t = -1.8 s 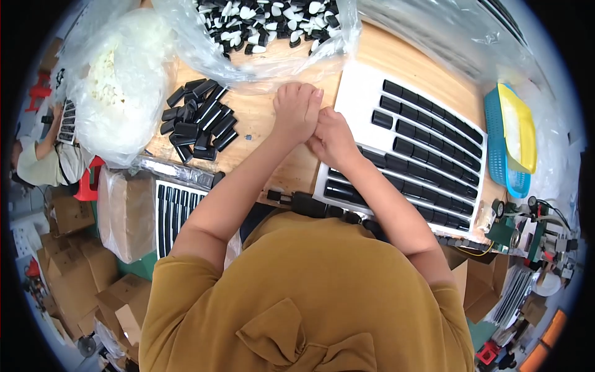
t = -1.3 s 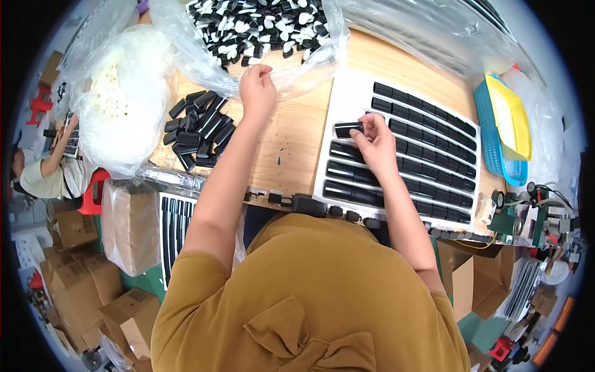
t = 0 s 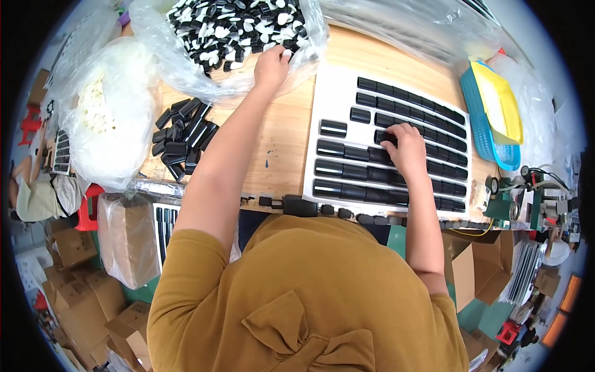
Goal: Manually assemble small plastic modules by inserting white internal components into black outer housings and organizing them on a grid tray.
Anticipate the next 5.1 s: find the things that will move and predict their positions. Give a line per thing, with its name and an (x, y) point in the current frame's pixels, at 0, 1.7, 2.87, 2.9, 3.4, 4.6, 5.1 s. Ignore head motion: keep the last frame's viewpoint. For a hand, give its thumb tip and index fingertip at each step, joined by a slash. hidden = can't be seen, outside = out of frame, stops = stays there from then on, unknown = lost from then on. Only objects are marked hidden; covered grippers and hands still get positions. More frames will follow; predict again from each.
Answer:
black plastic housing: (384, 138) (287, 136) (368, 126) (368, 127) (363, 132) stops
white insert with black base: (286, 54) (283, 142) hidden hidden hidden hidden hidden
white insert with black base: hidden hidden hidden hidden (269, 75) (289, 140) (289, 140)
left hand: (288, 57)/(284, 54) (286, 145)/(282, 136) (283, 62)/(288, 56) (283, 64)/(288, 58) (271, 80)/(265, 72) (290, 147)/(288, 137) (288, 147)/(289, 136)
right hand: (387, 143)/(391, 133) (296, 144)/(289, 132) (369, 124)/(378, 116) (369, 126)/(377, 121) (367, 133)/(378, 128) (404, 151)/(409, 139) (402, 146)/(407, 135)

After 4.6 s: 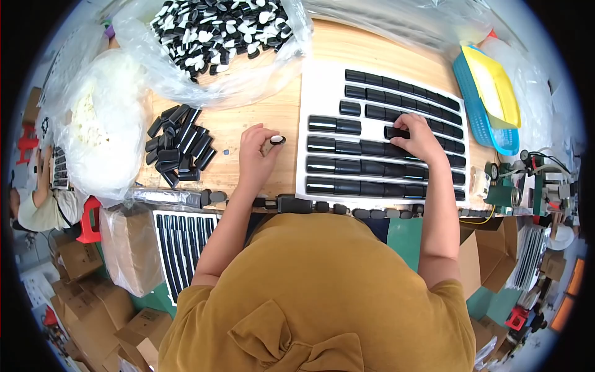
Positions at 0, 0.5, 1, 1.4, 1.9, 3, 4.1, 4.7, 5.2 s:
black plastic housing: (397, 134) (394, 130) (275, 135) (275, 138) hidden (373, 128) stops
black plastic housing: (412, 136) (412, 136) (412, 136) (412, 136) (412, 136) (412, 136) (409, 133) (282, 132) (278, 137)
white insert with black base: hidden hidden hidden hidden hidden (217, 63) (278, 137) (276, 139) (272, 142)
left hand: (279, 146)/(276, 136) (277, 146)/(276, 135) (280, 146)/(275, 136) (278, 147)/(274, 135) (282, 101)/(283, 97) (217, 70)/(217, 61) (276, 143)/(274, 134) stops
right hand: (397, 141)/(401, 128) (393, 136)/(398, 125) (283, 142)/(282, 129) (283, 145)/(281, 134) (283, 144)/(281, 136) (377, 126)/(389, 126) (404, 138)/(421, 131) (291, 139)/(287, 125) (287, 141)/(280, 132)

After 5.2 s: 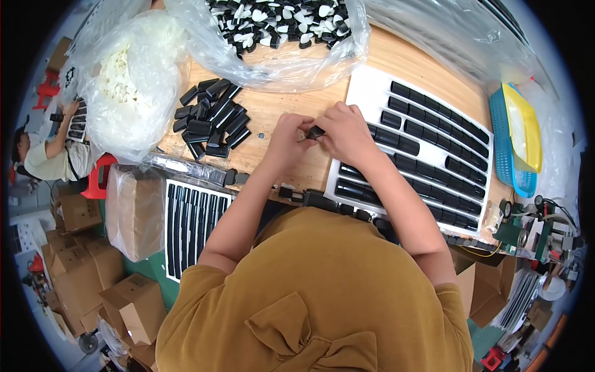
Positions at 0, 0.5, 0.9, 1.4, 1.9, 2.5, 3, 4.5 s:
black plastic housing: (316, 132) (310, 132) (311, 130) (314, 133) (375, 139) (441, 152) (427, 151) (428, 153)
white insert with black base: hidden hidden hidden hidden hidden hidden (250, 54) (312, 129)
left hand: (313, 141)/(311, 124) (313, 141)/(309, 125) (313, 142)/(310, 124) (315, 101)/(314, 96) (328, 95)/(323, 96) (242, 55)/(237, 55) (252, 58)/(247, 52) (311, 135)/(312, 126)
right hand: (325, 138)/(320, 127) (320, 139)/(319, 130) (320, 138)/(318, 128) (319, 141)/(318, 132) (313, 142)/(313, 135) (443, 147)/(451, 146) (434, 152)/(440, 155) (443, 160)/(461, 164)

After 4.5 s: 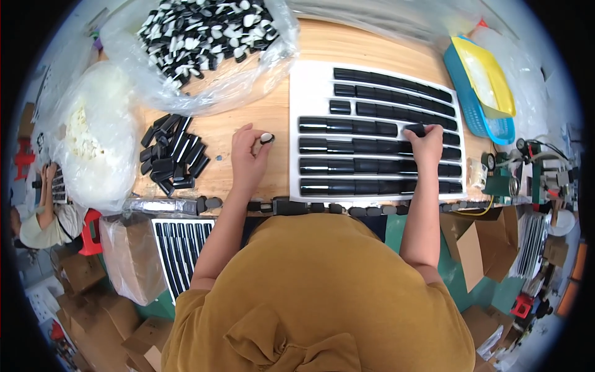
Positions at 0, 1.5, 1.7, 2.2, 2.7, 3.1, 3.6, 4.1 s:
black plastic housing: (415, 130) hidden hidden (311, 106) (410, 130) stops
white insert with black base: hidden hidden hidden hidden hidden (235, 52) (258, 135) (261, 140)
left hand: (267, 144)/(265, 135) (270, 97)/(272, 95) (276, 99)/(274, 99) (244, 62)/(246, 57) (263, 62)/(266, 57) (244, 55)/(243, 53) (257, 137)/(255, 131) (263, 146)/(260, 134)
right hand: (409, 132)/(429, 131) (277, 145)/(269, 136) (274, 145)/(271, 139) (314, 117)/(316, 103) (413, 129)/(425, 131) (433, 135)/(441, 137) (430, 132)/(444, 140) (428, 131)/(444, 131)

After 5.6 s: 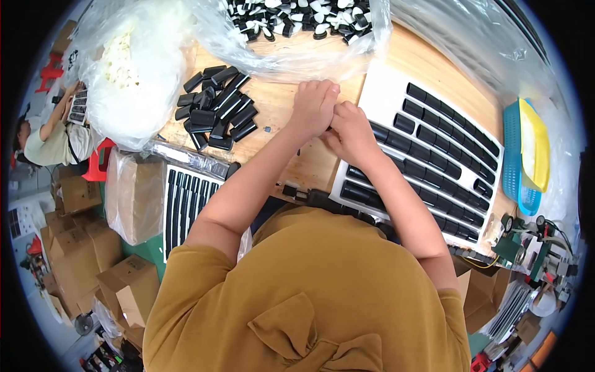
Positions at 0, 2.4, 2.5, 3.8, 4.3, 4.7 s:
black plastic housing: hidden (345, 134) (345, 134) hidden (441, 151) (477, 188)
left hand: (333, 90)/(336, 92) (322, 136)/(326, 118) (321, 136)/(326, 119) (343, 89)/(337, 82) (256, 8)/outside (276, 22)/(258, 7)
right hand: (325, 135)/(322, 125) (344, 139)/(342, 132) (343, 140)/(341, 132) (314, 134)/(315, 124) (440, 150)/(450, 142) (479, 187)/(483, 189)

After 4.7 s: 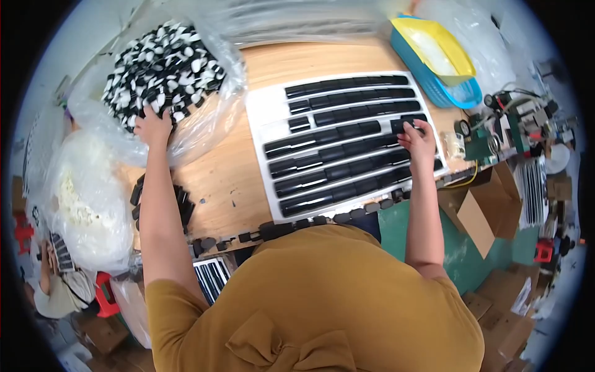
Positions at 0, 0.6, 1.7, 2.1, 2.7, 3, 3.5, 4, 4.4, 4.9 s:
black plastic housing: (402, 126) (388, 124) stops
black plastic housing: (410, 119) (410, 119) (408, 119) (409, 119) (345, 136) (296, 163) (283, 169) (274, 170) (256, 185) hidden
white insert with black base: hidden (178, 117) (256, 161) (254, 161) (278, 158) (277, 168) (269, 173) (262, 171) (248, 189) hidden
left hand: (167, 111)/(148, 107) (181, 118)/(176, 111) (256, 164)/(258, 156) (251, 164)/(252, 156) (269, 168)/(267, 151) (275, 179)/(274, 161) (273, 183)/(271, 166) (258, 173)/(265, 168) (205, 153)/(236, 149) (237, 152)/(235, 144)
right hand: (405, 122)/(412, 121) (405, 118)/(409, 119) (404, 117)/(417, 117) (414, 126)/(409, 113) (354, 142)/(348, 127) (302, 166)/(297, 153) (292, 173)/(287, 161) (282, 168)/(278, 165) (264, 186)/(263, 178) (243, 199)/(239, 189)

